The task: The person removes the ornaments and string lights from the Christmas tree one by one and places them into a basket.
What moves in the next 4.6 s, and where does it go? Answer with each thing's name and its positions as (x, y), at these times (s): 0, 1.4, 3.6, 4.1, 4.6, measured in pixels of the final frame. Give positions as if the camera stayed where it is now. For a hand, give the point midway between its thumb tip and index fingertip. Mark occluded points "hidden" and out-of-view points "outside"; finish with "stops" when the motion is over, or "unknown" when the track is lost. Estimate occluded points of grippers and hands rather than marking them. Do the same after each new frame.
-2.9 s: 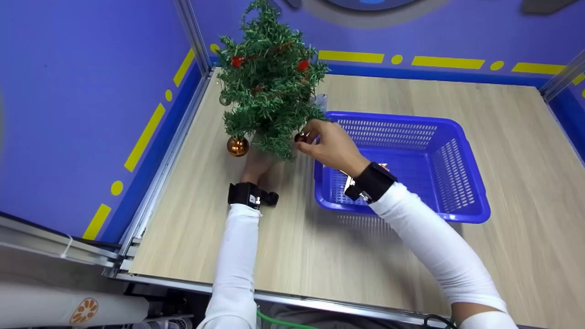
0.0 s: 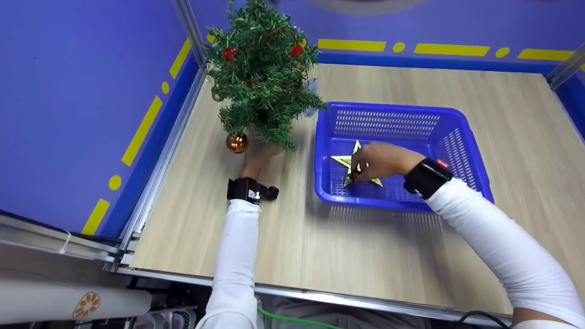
small red ball ornament: (356, 175) (339, 197) (327, 215) stops
right hand: (357, 183) (339, 196) (230, 154) (229, 150) (241, 150)

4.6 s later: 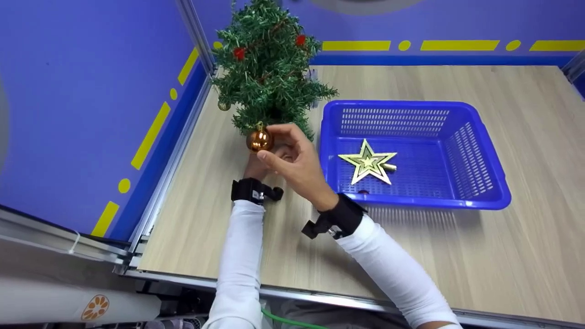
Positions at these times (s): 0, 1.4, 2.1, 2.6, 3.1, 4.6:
large copper ball ornament: (260, 141) (369, 164) (364, 173) (367, 173) (355, 180) (345, 182)
right hand: (269, 146) (368, 171) (365, 180) (369, 183) (361, 185) unknown

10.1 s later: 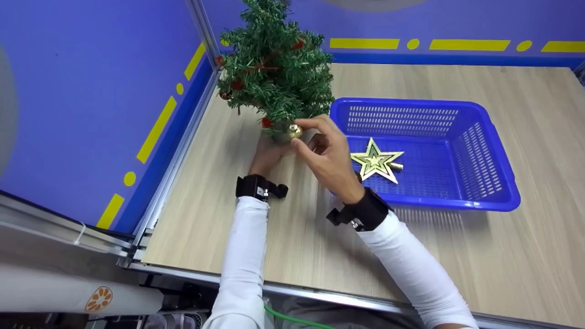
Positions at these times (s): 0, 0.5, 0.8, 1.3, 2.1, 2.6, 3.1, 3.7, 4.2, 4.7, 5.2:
small gold ball ornament: (294, 132) (290, 134) (294, 134) (322, 135) (375, 158) (392, 177) (393, 180) (378, 184) (374, 187) (368, 188) hidden
right hand: (297, 136) (296, 138) (298, 139) (331, 141) (374, 166) (394, 186) (397, 189) (393, 192) (387, 191) (379, 192) (377, 180)

